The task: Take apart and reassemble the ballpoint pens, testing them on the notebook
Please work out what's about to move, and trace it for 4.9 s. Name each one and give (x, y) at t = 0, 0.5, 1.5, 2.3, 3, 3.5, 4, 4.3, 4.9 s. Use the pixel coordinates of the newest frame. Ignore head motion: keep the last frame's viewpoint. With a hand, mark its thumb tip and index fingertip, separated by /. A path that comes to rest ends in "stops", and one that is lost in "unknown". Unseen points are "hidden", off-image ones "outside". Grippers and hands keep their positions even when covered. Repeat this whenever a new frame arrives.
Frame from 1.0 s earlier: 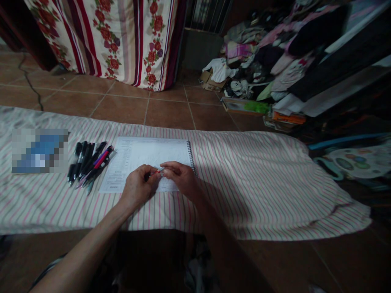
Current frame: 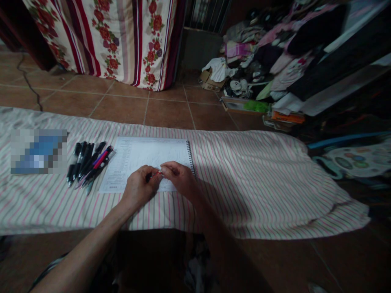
blue pen with orange grip: (155, 174) (155, 175) (155, 174) (156, 171) (163, 170) (166, 176) (165, 179) (167, 176) (171, 178)
left hand: (160, 175)/(159, 176) (161, 174)/(160, 177) (162, 175)/(162, 171) (159, 175)/(159, 175) (164, 173)/(167, 169) (156, 194)/(173, 172) (158, 204)/(170, 175) (168, 198)/(176, 176) (174, 207)/(182, 187)
right hand: (163, 169)/(160, 170) (163, 170)/(161, 172) (166, 167)/(164, 169) (166, 166)/(163, 164) (171, 159)/(167, 162) (177, 155)/(173, 160) (173, 155)/(170, 162) (172, 156)/(168, 162) (171, 157)/(165, 160)

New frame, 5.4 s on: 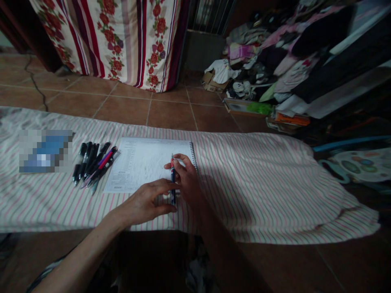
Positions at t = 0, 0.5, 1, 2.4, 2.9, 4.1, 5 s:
blue pen with orange grip: (173, 179) (170, 176) (196, 155) (194, 156) (195, 156) (201, 151) (240, 163)
left hand: (176, 209)/(183, 189) (175, 204)/(180, 184) (169, 193)/(170, 166) (164, 188)/(167, 183) stops
right hand: (174, 159)/(173, 159) (171, 163)/(166, 158) (182, 157)/(178, 156) (183, 157)/(179, 160) (183, 156)/(179, 158) (190, 150)/(184, 151) (240, 170)/(241, 167)

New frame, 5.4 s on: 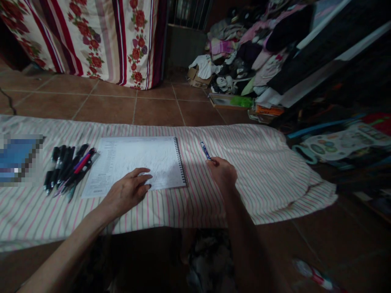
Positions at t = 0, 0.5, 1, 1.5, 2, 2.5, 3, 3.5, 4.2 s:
pink-red and black pen: (81, 164) (81, 164) (81, 164) (83, 161) (84, 164) (102, 161) (116, 156) (123, 157) (122, 159)
black pen grip section: hidden hidden hidden hidden hidden (104, 177) (132, 159) (138, 157) (139, 157)
left hand: (148, 184)/(152, 179) (147, 186)/(152, 180) (146, 184)/(152, 179) (83, 162)/(86, 163) (81, 169)/(82, 170) (105, 160)/(105, 165) (123, 158)/(117, 157) (132, 158)/(129, 154) (135, 155)/(131, 158)
right hand: (212, 162)/(211, 161) (212, 162)/(212, 159) (193, 153)/(193, 147) (163, 152)/(161, 148) (160, 152)/(158, 149) (152, 153)/(149, 152) (136, 167)/(135, 162) (146, 156)/(144, 156) (147, 155)/(146, 157)

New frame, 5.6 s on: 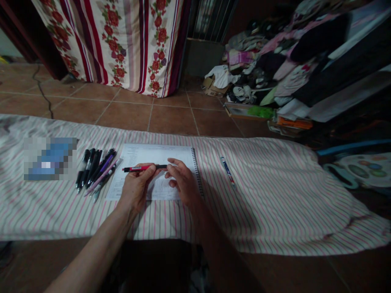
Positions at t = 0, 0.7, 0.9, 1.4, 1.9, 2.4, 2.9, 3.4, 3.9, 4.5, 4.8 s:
small pen tip cone: (169, 167) (169, 168) (169, 167) (171, 168) (177, 166) (181, 169) (182, 172) hidden hidden hidden hidden
right hand: (169, 165)/(168, 163) (169, 166)/(169, 170) (170, 166)/(169, 165) (173, 165)/(173, 165) (176, 166)/(177, 164) (181, 169)/(179, 168) (179, 171)/(179, 167) (173, 169)/(170, 165) (169, 172)/(166, 172) stops

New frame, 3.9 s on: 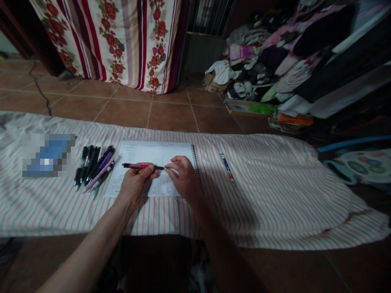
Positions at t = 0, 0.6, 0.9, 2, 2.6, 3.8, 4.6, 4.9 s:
pink-red and black pen: (144, 167) (145, 167) (144, 167) (163, 176) (162, 176) (147, 186) stops
black pen grip section: (159, 168) (160, 168) (160, 167) (172, 166) (169, 165) (156, 171) stops
left hand: (155, 166)/(153, 166) (153, 167)/(153, 167) (154, 167)/(153, 166) (166, 180)/(168, 175) (165, 175)/(164, 187) (152, 184)/(148, 193) stops
right hand: (168, 169)/(165, 168) (168, 168)/(166, 169) (169, 167)/(165, 167) (170, 166)/(170, 175) (168, 165)/(164, 168) (152, 172)/(153, 171) (150, 173)/(151, 174) (153, 171)/(155, 175)

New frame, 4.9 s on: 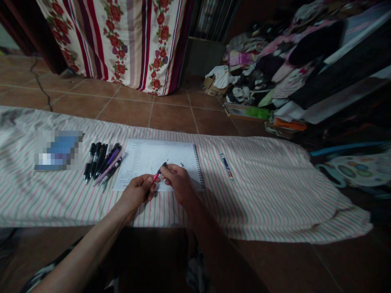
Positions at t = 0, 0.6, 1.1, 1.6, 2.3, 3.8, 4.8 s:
pink-red and black pen: (154, 180) (153, 180) (154, 179) (153, 180) (154, 181) (161, 173) (161, 174)
black pen grip section: (162, 167) (162, 167) (163, 167) (165, 164) (174, 161) (190, 159) (190, 159)
left hand: (160, 177)/(155, 188) (160, 176)/(154, 187) (159, 178)/(154, 188) (157, 178)/(155, 188) (160, 181)/(159, 179) (167, 172)/(166, 173) (166, 172)/(165, 173)
right hand: (160, 167)/(161, 171) (161, 168)/(159, 167) (160, 168)/(159, 168) (163, 165)/(162, 164) (172, 160)/(170, 160) (189, 162)/(188, 154) (184, 157)/(179, 159)

